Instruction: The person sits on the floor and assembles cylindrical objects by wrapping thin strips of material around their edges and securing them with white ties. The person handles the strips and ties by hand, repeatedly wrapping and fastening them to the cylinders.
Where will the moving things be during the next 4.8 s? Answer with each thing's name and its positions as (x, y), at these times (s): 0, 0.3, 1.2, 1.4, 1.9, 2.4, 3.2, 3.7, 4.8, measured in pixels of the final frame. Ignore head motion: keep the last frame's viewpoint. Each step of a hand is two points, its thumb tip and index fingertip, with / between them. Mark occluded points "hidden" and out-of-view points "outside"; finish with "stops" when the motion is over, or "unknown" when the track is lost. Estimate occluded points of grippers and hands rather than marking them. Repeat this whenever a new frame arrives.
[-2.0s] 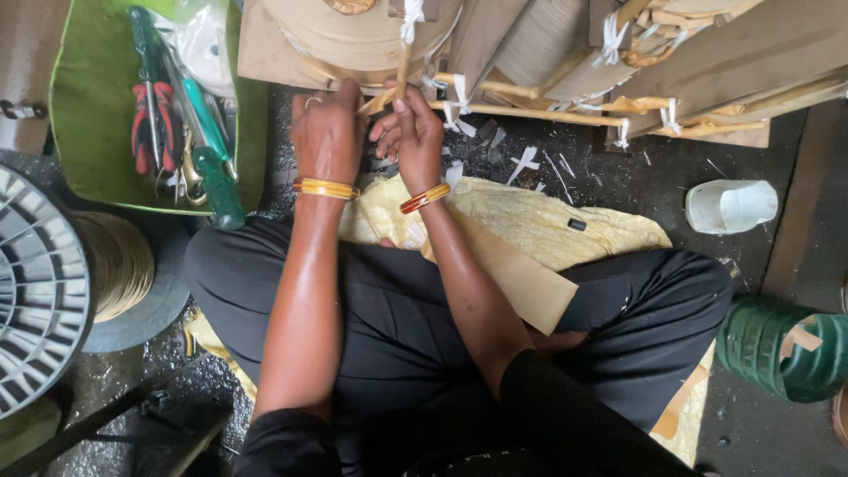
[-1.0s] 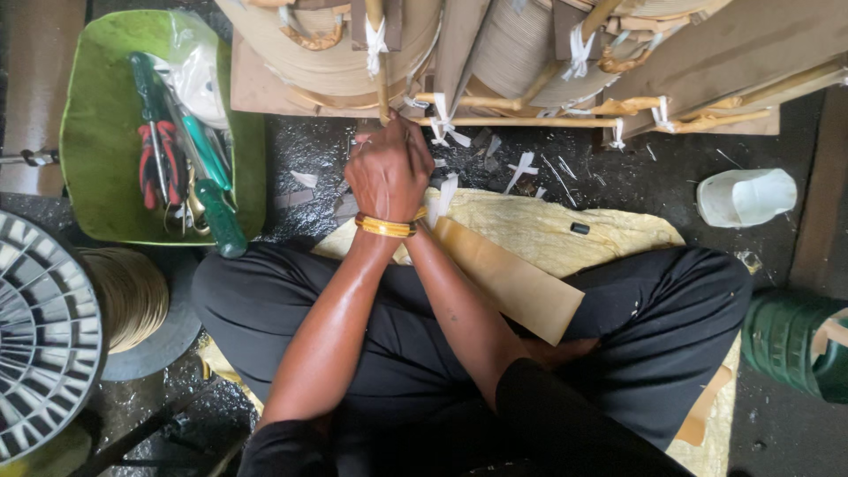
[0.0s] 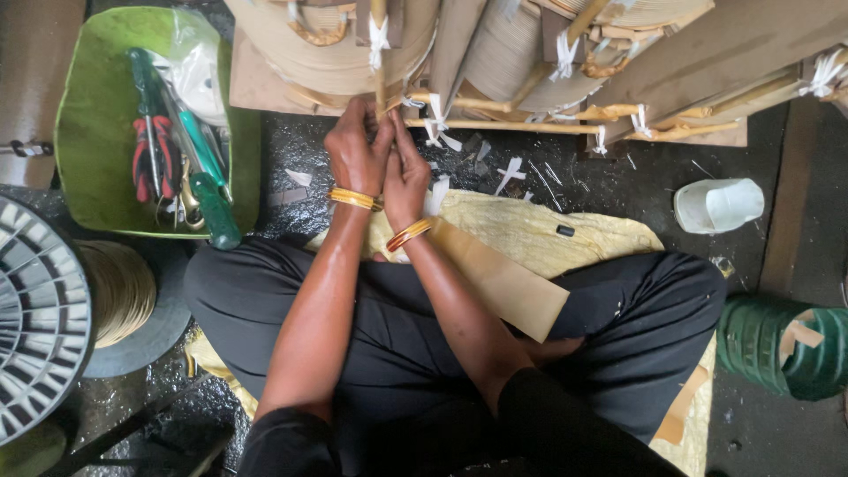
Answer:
narrow twisted brown paper strip: (386, 110) (389, 120) (356, 132) (364, 131) (382, 126) (389, 123) (408, 119) stops
left hand: (386, 116)/(374, 110) (369, 117)/(374, 88) (368, 168)/(364, 160) (377, 153)/(372, 154) (379, 144)/(374, 136) (367, 142)/(361, 145) (371, 150)/(368, 149) (351, 138)/(356, 135) (370, 130)/(362, 112)
right hand: (390, 152)/(398, 115) (387, 145)/(385, 105) (602, 204)/(601, 174) (734, 204)/(779, 186) (709, 200)/(779, 168) (719, 205)/(779, 169) (371, 163)/(387, 132) (375, 143)/(383, 137) (381, 205)/(366, 169)

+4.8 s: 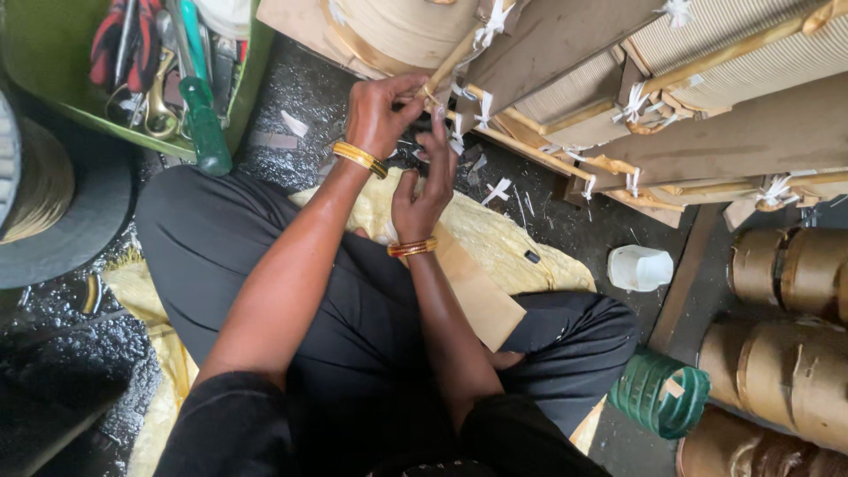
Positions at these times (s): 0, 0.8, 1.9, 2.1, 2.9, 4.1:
wide brown paper sheet: (474, 291) (474, 291) (474, 291) (474, 291) (494, 289) (382, 183)
left hand: (422, 94)/(420, 73) (414, 96)/(422, 68) (487, 180)/(513, 140) (500, 190)/(506, 183) (439, 147)/(456, 135) (375, 223)/(383, 181)
right hand: (415, 172)/(421, 131) (410, 133)/(414, 130) (523, 206)/(532, 169) (549, 219)/(554, 188) (509, 296)/(520, 293) (448, 214)/(451, 214)

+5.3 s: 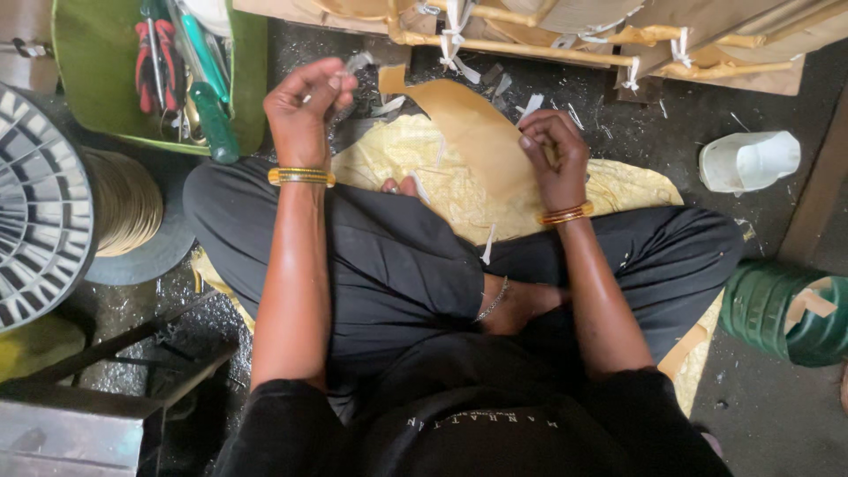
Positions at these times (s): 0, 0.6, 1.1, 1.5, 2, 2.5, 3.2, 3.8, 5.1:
wide brown paper sheet: (474, 130) (493, 196) (490, 188) (486, 210) (466, 206) (497, 175) (480, 182) (473, 186) (449, 213)
small white tie scrap: hidden hidden hidden hidden hidden hidden (386, 91) (357, 76) (397, 118)
left hand: (335, 80)/(334, 65) (435, 142)/(451, 117) (433, 129)/(441, 113) (459, 137)/(481, 136) (454, 148)/(456, 140) (417, 123)/(419, 113) (359, 73)/(364, 53) (343, 66)/(335, 58) (395, 133)/(396, 106)
right hand: (523, 139)/(526, 139) (505, 153)/(490, 151) (521, 167)/(519, 157) (519, 178)/(516, 171) (501, 170)/(496, 174) (536, 160)/(535, 151) (513, 160)/(509, 154) (509, 167)/(501, 156) (455, 176)/(457, 172)

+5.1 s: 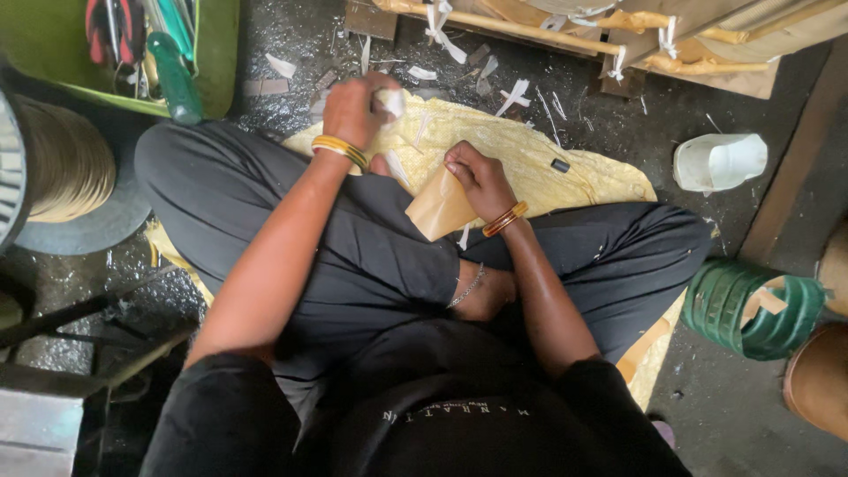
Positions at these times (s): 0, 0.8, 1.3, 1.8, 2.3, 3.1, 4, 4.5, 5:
wide brown paper sheet: (441, 203) (438, 200) (442, 193) (453, 181) (456, 178) (592, 222) (615, 278) stops
small white tie scrap: (390, 101) (403, 116) (394, 102) (398, 85) (240, 15) stops
left hand: (388, 116)/(390, 88) (411, 113)/(411, 101) (405, 105)/(416, 88) (402, 81)/(402, 93) (371, 90)/(377, 61) (526, 201)/(543, 178) (572, 221)/(595, 220) (582, 242)/(591, 238) (588, 247)/(596, 235)
right hand: (448, 166)/(451, 161) (454, 163)/(445, 155) (468, 159)/(461, 147) (482, 140)/(476, 138) (478, 155)/(486, 126) (649, 240)/(667, 220) (669, 323)/(676, 322) (672, 330)/(666, 338) (644, 321)/(660, 313)

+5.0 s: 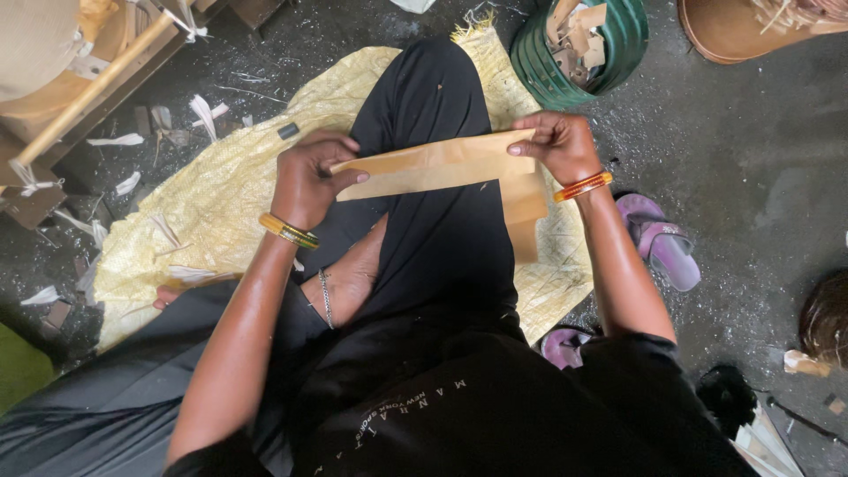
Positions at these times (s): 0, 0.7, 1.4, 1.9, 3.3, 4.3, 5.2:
wide brown paper sheet: (432, 163) (448, 160) (462, 147) (327, 136) (47, 419) (108, 346) (113, 266)
left hand: (368, 173)/(360, 158) (347, 178)/(363, 167) (399, 154)/(413, 143) (245, 208)/(251, 191) outside outside outside
right hand: (512, 149)/(517, 129) (547, 142)/(536, 140) (517, 130)/(519, 120) (545, 86)/(536, 77) (319, 32)/outside (14, 284)/outside (4, 200)/(6, 210)

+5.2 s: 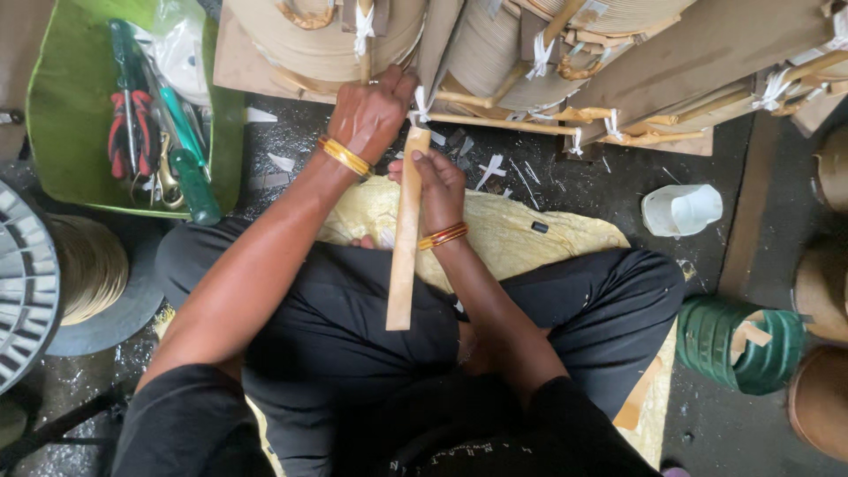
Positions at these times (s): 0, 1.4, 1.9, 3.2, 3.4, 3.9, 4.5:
wide brown paper sheet: (407, 228) (362, 211) (356, 215) (417, 153) (417, 155) (411, 130) (425, 163)
left hand: (398, 96)/(403, 83) (402, 59)/(405, 57) (408, 65)/(409, 69) (401, 116)/(403, 92) (406, 102)/(406, 90) (394, 100)/(402, 75) (392, 111)/(401, 84)
right hand: (417, 153)/(406, 156) (410, 107)/(396, 102) (396, 117)/(400, 99) (412, 139)/(400, 139) (412, 139)/(401, 138) (407, 138)/(402, 147) (407, 115)/(397, 128)

